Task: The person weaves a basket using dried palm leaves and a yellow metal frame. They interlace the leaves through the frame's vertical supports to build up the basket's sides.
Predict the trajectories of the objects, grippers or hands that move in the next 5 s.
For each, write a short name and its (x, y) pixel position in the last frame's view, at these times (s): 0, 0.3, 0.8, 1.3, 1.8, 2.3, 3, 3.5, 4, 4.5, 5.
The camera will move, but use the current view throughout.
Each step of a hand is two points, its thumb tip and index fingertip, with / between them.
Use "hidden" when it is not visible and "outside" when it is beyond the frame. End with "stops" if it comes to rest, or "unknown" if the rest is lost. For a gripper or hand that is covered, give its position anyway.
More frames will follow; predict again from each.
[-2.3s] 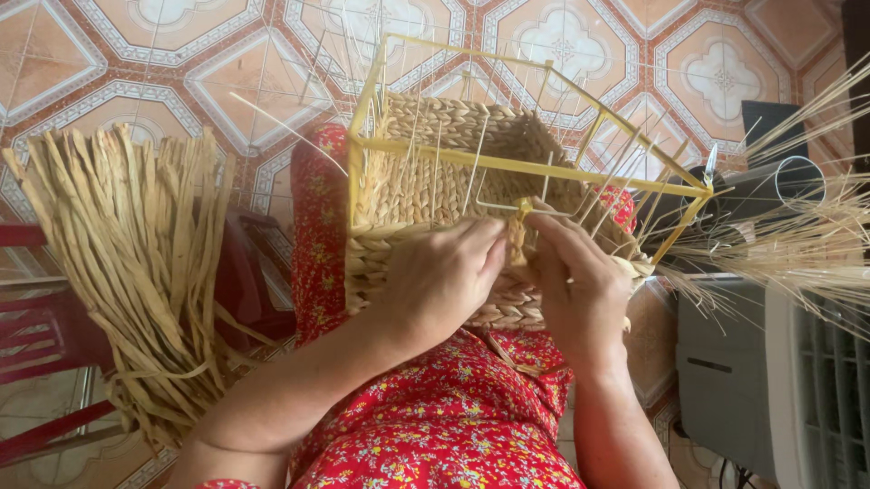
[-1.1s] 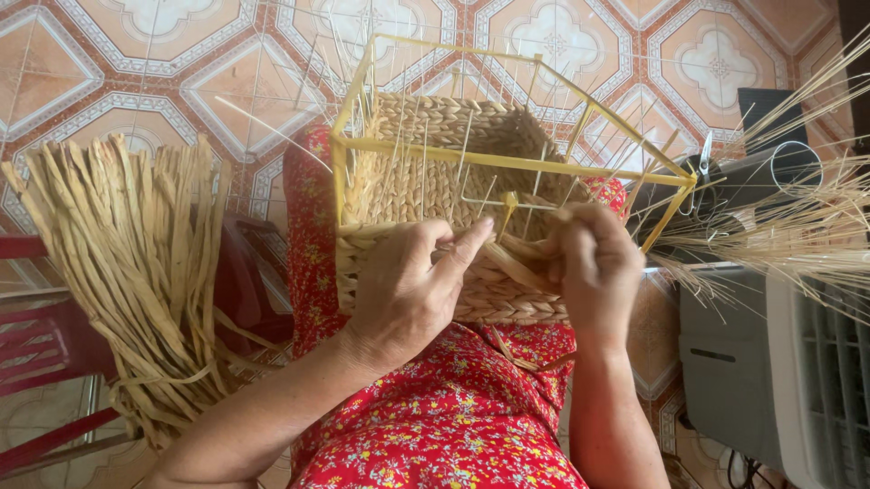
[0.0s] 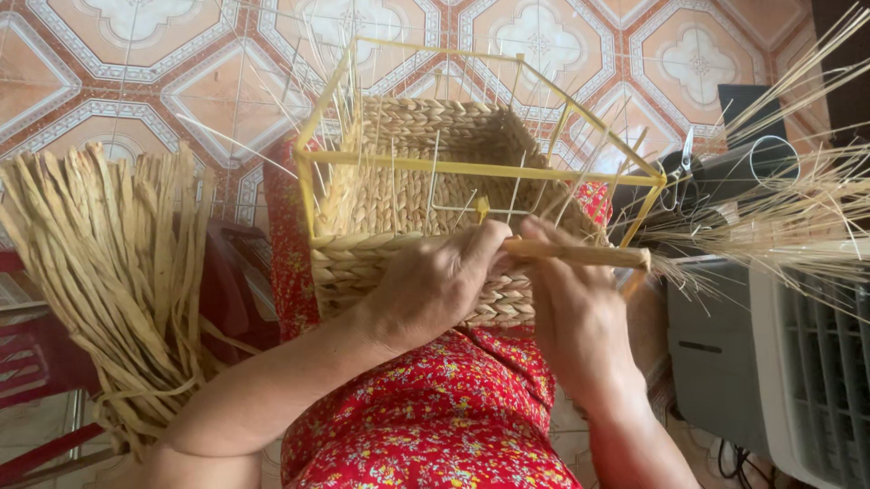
long dried palm leaf strand: hidden hidden hidden hidden hidden hidden hidden hidden (12, 241) (517, 309) (748, 347)
partly woven dried palm leaf strand: (585, 254) (572, 318) (581, 253) (549, 251) (542, 263) (543, 269) stops
left hand: (497, 240)/(495, 242) (499, 261)/(502, 246) (498, 236)/(494, 241) (508, 241)/(514, 235) (527, 240)/(521, 238) (517, 227)/(517, 227) (223, 236)/(230, 225) (112, 288)/(101, 293) (11, 269)/(40, 258) (387, 380)/(399, 353) (477, 316)/(486, 300)
right hand: (529, 266)/(517, 231) (506, 231)/(522, 226) (572, 274)/(566, 272) (553, 266)/(562, 248) (583, 254)/(576, 214) (562, 250)/(583, 231) (716, 271)/(715, 260) (667, 271)/(665, 268) (593, 298)/(588, 300) (592, 273)/(572, 250) outside

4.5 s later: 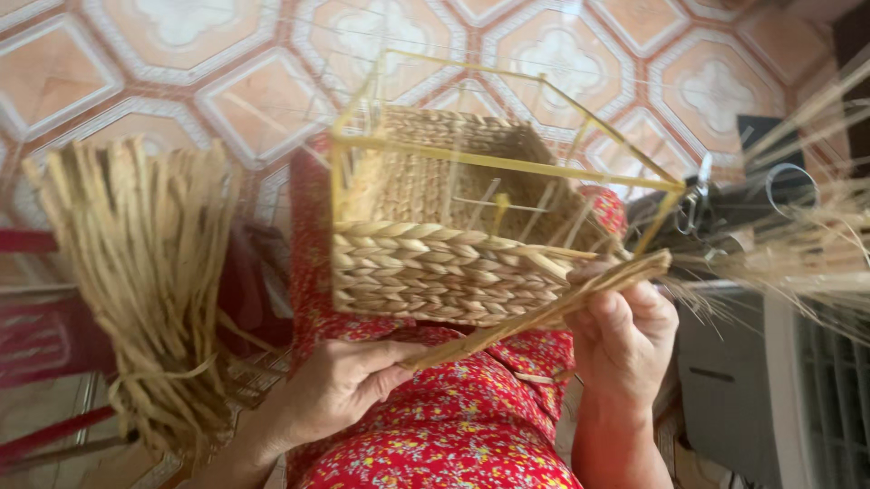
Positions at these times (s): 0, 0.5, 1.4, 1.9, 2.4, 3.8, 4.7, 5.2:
long dried palm leaf strand: (537, 315) (762, 367) (604, 282) (601, 244) (579, 238) (637, 262) (562, 303) (569, 296)
left hand: (406, 376)/(419, 351) (498, 319)/(507, 304) (554, 285)/(551, 276) (544, 252)/(545, 249) (544, 249)/(535, 245) (579, 255)/(577, 254) (575, 241)/(562, 238) (546, 228)/(548, 226)
right hand: (613, 284)/(593, 261) outside (573, 288)/(583, 270) (580, 251)/(591, 236) (552, 246)/(563, 224) (653, 265)/(644, 230) (638, 285)/(661, 251) (607, 294)/(657, 250)

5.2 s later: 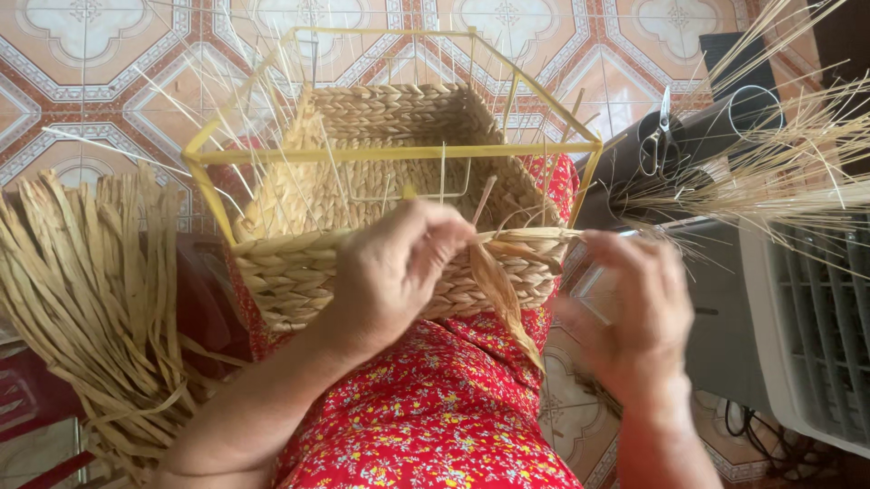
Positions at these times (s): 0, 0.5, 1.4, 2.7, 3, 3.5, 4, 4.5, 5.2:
woven basket with yellow metal frame: (394, 187) (399, 193) (396, 192) (394, 182) (387, 182) (394, 178) (399, 166) (393, 172) (392, 171)
long dried palm leaf strand: (503, 299) (577, 303) (611, 184) (544, 237) (559, 250) (633, 198) (555, 247) (541, 249) (608, 151)
left hand: (469, 227)/(470, 224) (536, 265)/(537, 235) (516, 243)/(504, 234) (517, 237)/(518, 209) (537, 223)/(527, 216) (522, 216)/(519, 212) (547, 212)/(565, 203) (528, 215)/(534, 163) (541, 236)/(542, 231)
right hand: (547, 286)/(589, 234) (564, 283)/(554, 251) (556, 264)/(546, 253) (532, 288)/(543, 270) (595, 248)/(596, 236) (596, 210)/(581, 212) (580, 229)/(580, 213) (550, 275)/(563, 258) (572, 193)/(576, 188)

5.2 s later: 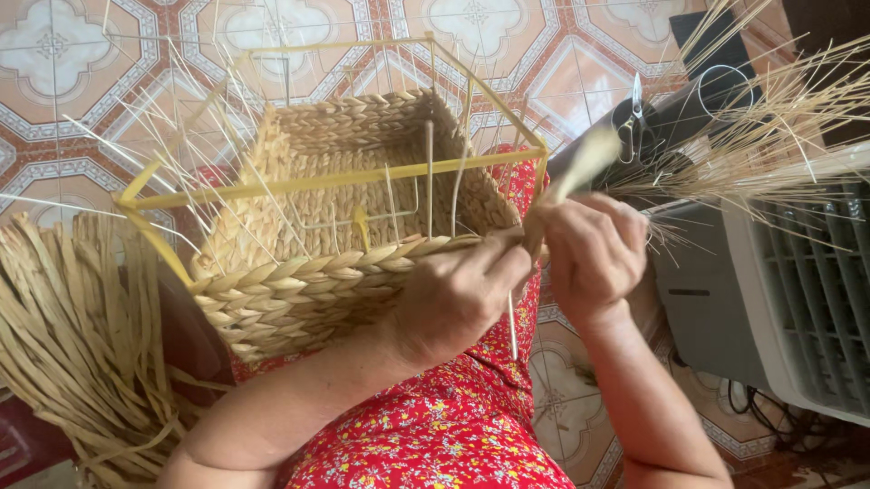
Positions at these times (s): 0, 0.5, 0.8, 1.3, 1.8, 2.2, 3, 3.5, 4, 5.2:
woven basket with yellow metal frame: (356, 206) (356, 211) (362, 205) (365, 204) (355, 232) (357, 231) (391, 284) (370, 200) (338, 186) (339, 183)
long dried palm leaf strand: (578, 170) (594, 125) (556, 313) (568, 289) (560, 310) (592, 241) (484, 412) (281, 321) (269, 281) (266, 257)
left hand: (516, 262)/(516, 258) (516, 219)/(510, 218) (515, 208)/(511, 226) (407, 255)/(429, 234) (525, 252)/(532, 230) (534, 243)/(539, 224) (299, 301)/(257, 323) (198, 226)/(183, 209) (226, 216)/(211, 214) (215, 201)/(233, 203)
right hand: (546, 212)/(549, 208) (531, 199)/(521, 175) (566, 208)/(561, 184) (634, 185)/(629, 182) (708, 229)/(666, 210) (612, 235)/(599, 219) (650, 198)/(613, 176) (545, 230)/(561, 212) (317, 295)/(292, 276) (266, 266)/(268, 253)

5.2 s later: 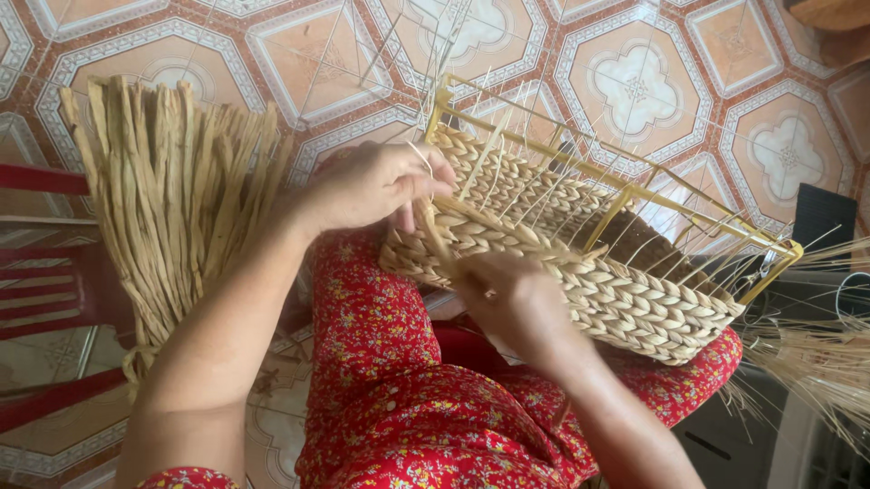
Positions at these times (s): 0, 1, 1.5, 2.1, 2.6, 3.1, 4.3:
long dried palm leaf strand: (449, 258) (502, 244) (492, 257) (562, 229) (486, 274) (484, 262) (484, 262)
left hand: (439, 188)/(446, 194) (462, 194)/(455, 201) (446, 160)/(451, 160) (480, 192)/(473, 201) (481, 202)/(486, 209) (223, 126)/(228, 119) (436, 305)/(438, 286)
right hand: (457, 271)/(461, 259) (486, 254)/(489, 225) (522, 252)/(522, 233) (487, 209)/(483, 212) (519, 236)/(534, 228) (606, 283)/(606, 272) (604, 272)/(589, 257)

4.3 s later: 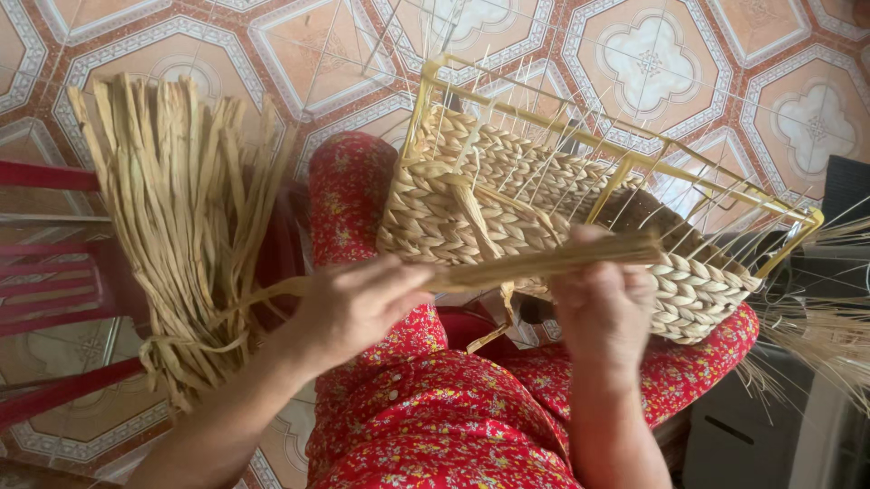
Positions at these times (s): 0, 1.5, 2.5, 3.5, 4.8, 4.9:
woven basket with yellow metal frame: (578, 215) (589, 206) (592, 207) stops
long dried palm leaf strand: (487, 247) (501, 260) (500, 270) (608, 183) (567, 234) (579, 288)
long dried palm leaf strand: (476, 274) (651, 298) (625, 304) (661, 356) (546, 233) (550, 230)
left hand: (437, 299)/(439, 279) (476, 198)/(473, 179) (477, 185)/(473, 184) (482, 189)/(499, 166) (519, 186)/(523, 189) (520, 214)/(524, 218)
right hand: (609, 260)/(593, 245) (534, 218)/(533, 217) (491, 191)/(505, 185) (533, 175)/(538, 156) (568, 255)/(553, 239) (591, 246)/(574, 237)

